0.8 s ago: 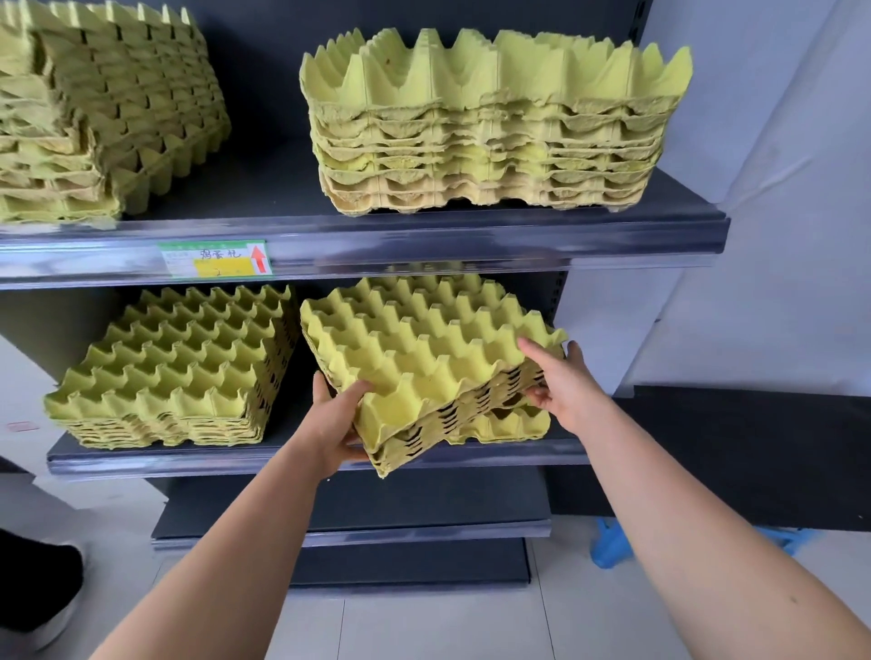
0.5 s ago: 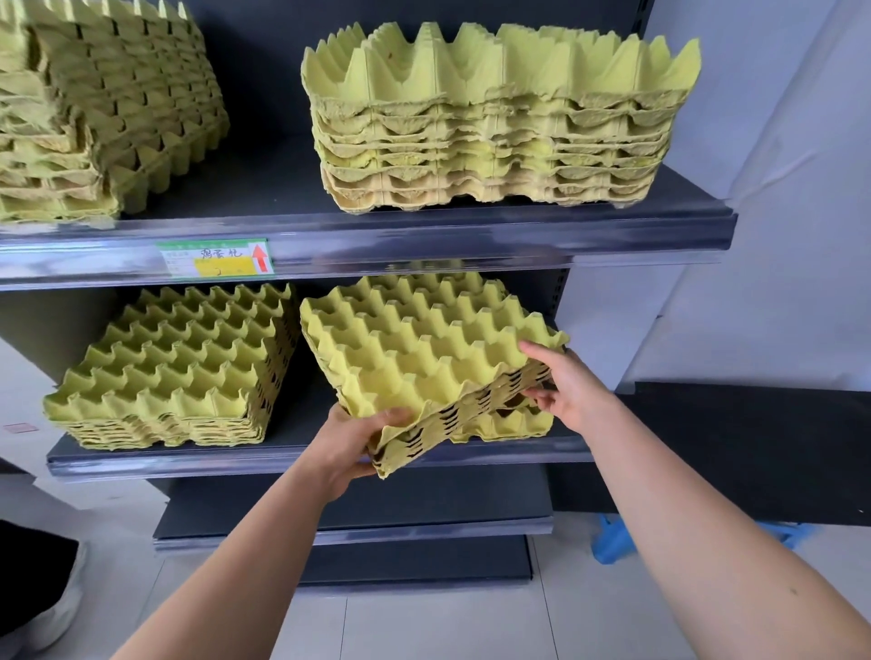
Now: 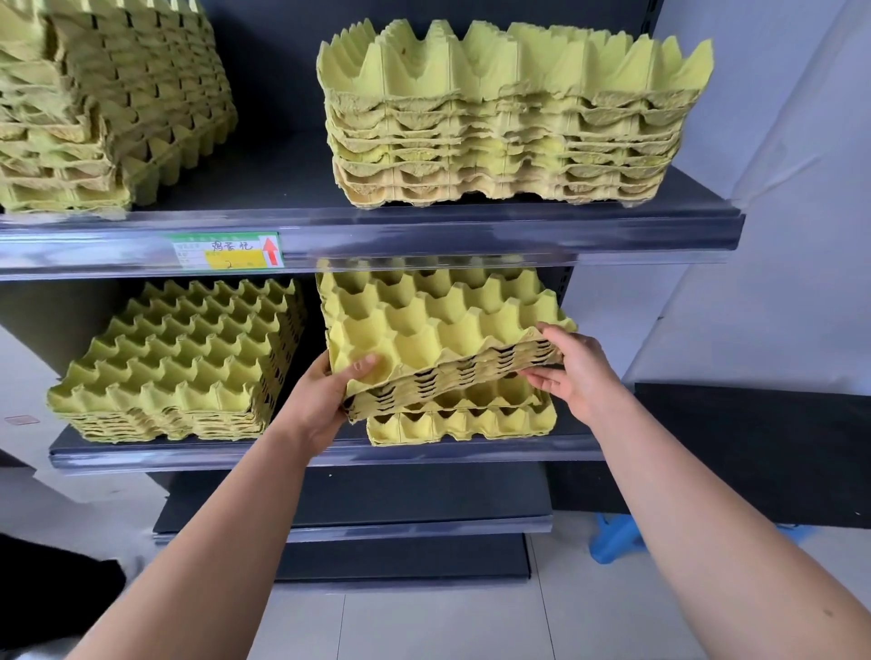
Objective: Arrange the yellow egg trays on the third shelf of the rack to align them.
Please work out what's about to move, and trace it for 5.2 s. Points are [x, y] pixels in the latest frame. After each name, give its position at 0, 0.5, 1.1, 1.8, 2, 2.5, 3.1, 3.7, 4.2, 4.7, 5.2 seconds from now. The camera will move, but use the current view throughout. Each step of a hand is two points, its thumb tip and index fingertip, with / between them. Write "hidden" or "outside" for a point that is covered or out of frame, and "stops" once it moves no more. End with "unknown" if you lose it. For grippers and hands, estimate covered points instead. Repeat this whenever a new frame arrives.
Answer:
stack of yellow egg trays: [438, 335] [455, 325] [441, 341] [459, 338] [460, 333] [465, 333] [463, 341] [444, 344] [447, 353] [458, 347] [448, 350]
left hand: [379, 357]/[372, 343] [386, 354]/[378, 332] [379, 370]/[368, 363] [391, 373]/[381, 357] [390, 364]/[378, 358] [391, 362]/[386, 354] [421, 352]/[364, 381] [467, 383]/[380, 388] [404, 404]/[372, 358] [380, 377]/[382, 334] [375, 350]/[384, 351]
right hand: [533, 326]/[542, 332] [528, 347]/[542, 354] [522, 350]/[542, 362] [543, 361]/[551, 359] [544, 349]/[556, 356] [552, 341]/[561, 351] [550, 362]/[558, 375] [507, 400]/[511, 408] [568, 319]/[565, 343] [555, 319]/[546, 343] [527, 348]/[550, 366]

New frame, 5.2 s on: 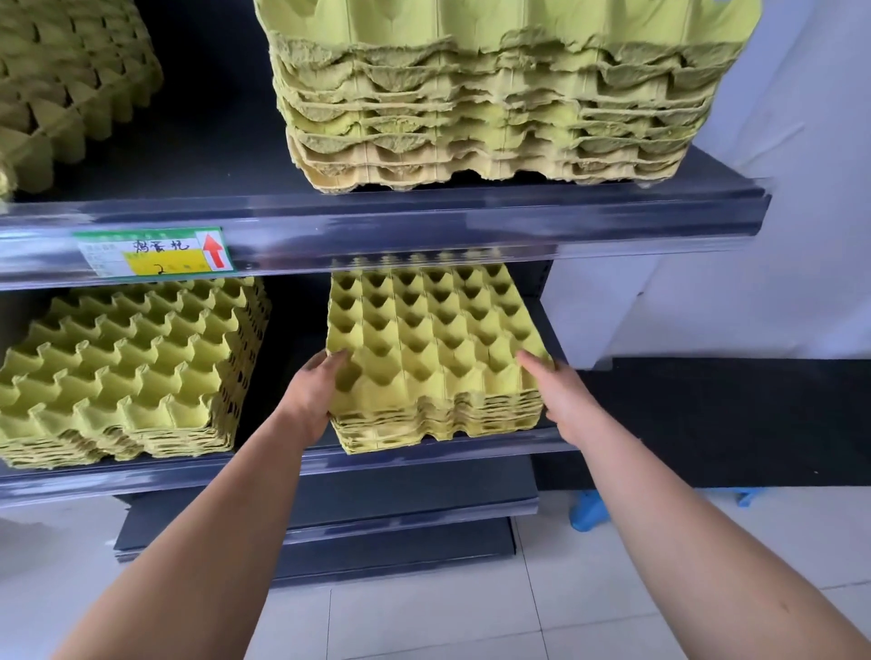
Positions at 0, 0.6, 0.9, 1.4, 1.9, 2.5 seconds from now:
left hand: [349, 350]/[359, 350] [338, 360]/[346, 362] [346, 381]/[339, 368] [349, 372]/[332, 335] [358, 366]/[340, 337] [384, 408]/[360, 375]
right hand: [517, 342]/[539, 356] [543, 357]/[540, 358] [540, 368]/[543, 334] [528, 354]/[528, 331] [505, 384]/[540, 327] [493, 398]/[507, 372]

